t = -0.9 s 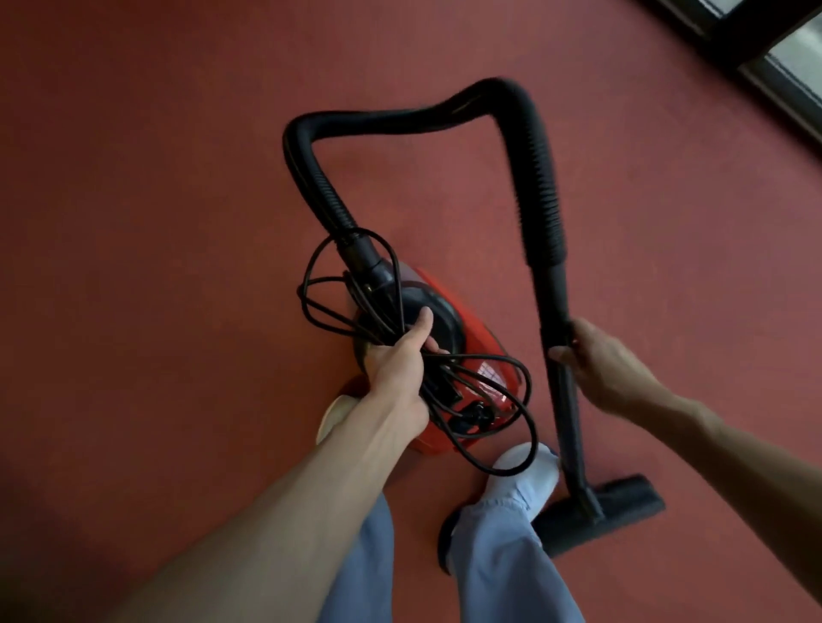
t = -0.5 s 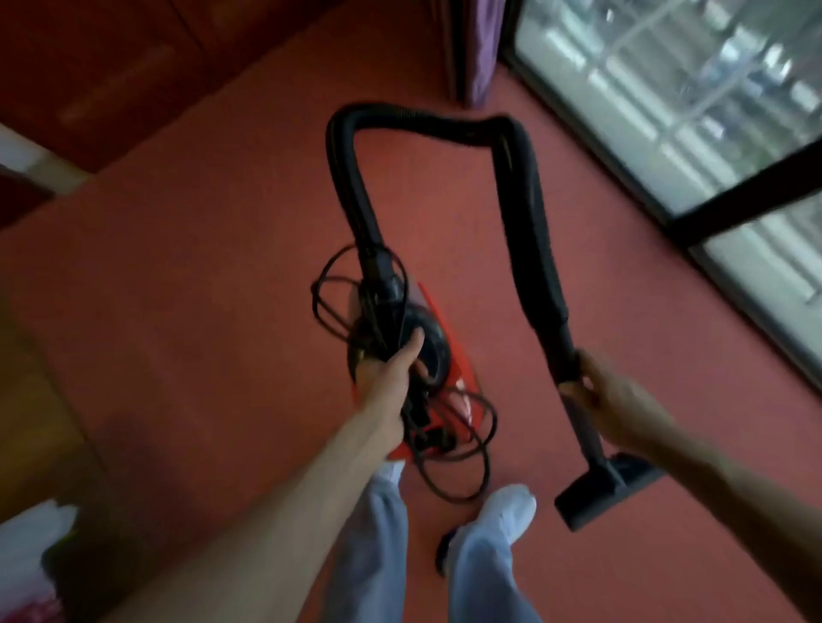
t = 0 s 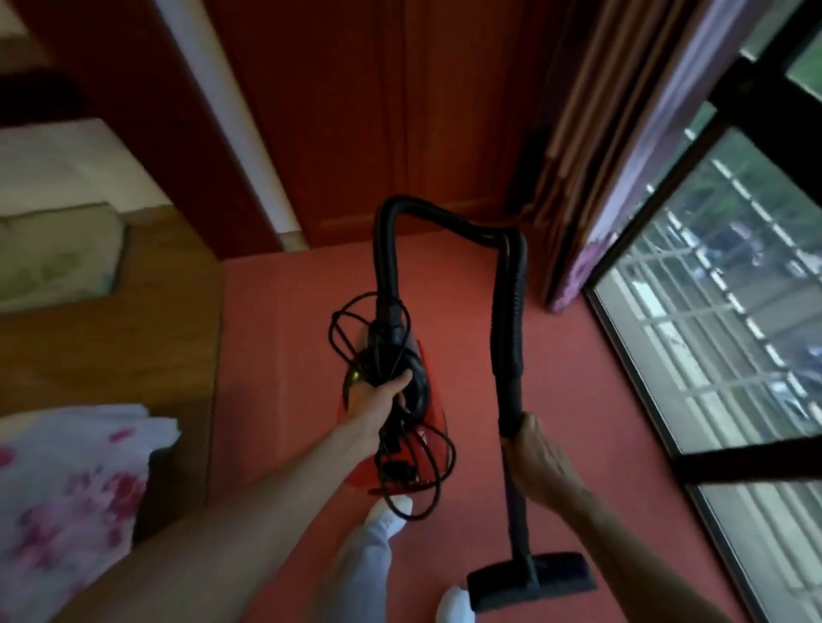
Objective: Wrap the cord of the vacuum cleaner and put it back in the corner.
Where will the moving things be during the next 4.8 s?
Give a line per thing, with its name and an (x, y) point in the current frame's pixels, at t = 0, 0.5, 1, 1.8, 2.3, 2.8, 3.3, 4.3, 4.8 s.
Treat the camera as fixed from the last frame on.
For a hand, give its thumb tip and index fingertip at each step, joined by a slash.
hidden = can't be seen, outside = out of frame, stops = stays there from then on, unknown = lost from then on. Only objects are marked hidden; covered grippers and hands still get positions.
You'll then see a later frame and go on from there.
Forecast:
red and black vacuum cleaner with hose and cord: (396, 405) (239, 475) (19, 437) outside outside outside outside (37, 217) (98, 209)
left hand: (416, 374)/(404, 400) (231, 407)/(222, 434) outside outside outside outside outside (49, 215)/(50, 217) (108, 216)/(115, 212)
right hand: (506, 436)/(515, 437) (384, 394)/(389, 370) (151, 316)/(161, 293) (0, 174)/(11, 165) outside outside outside (75, 210)/(96, 215) (123, 189)/(138, 192)

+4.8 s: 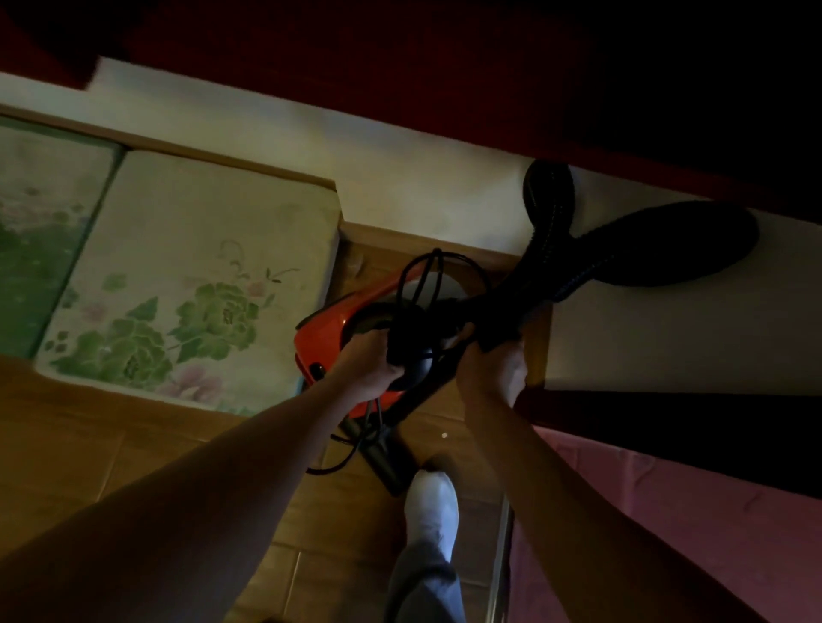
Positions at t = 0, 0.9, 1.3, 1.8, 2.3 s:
red and black vacuum cleaner with hose and cord: (379, 337) (407, 337) (397, 338) (414, 331) (400, 341)
left hand: (399, 365)/(403, 335) (424, 336)/(414, 293) (399, 301)/(396, 292) (451, 291)/(440, 281) (441, 304)/(437, 261)
right hand: (481, 328)/(502, 332) (433, 327)/(457, 327) (439, 315)/(459, 327) (459, 303)/(479, 309) (456, 335)/(486, 327)

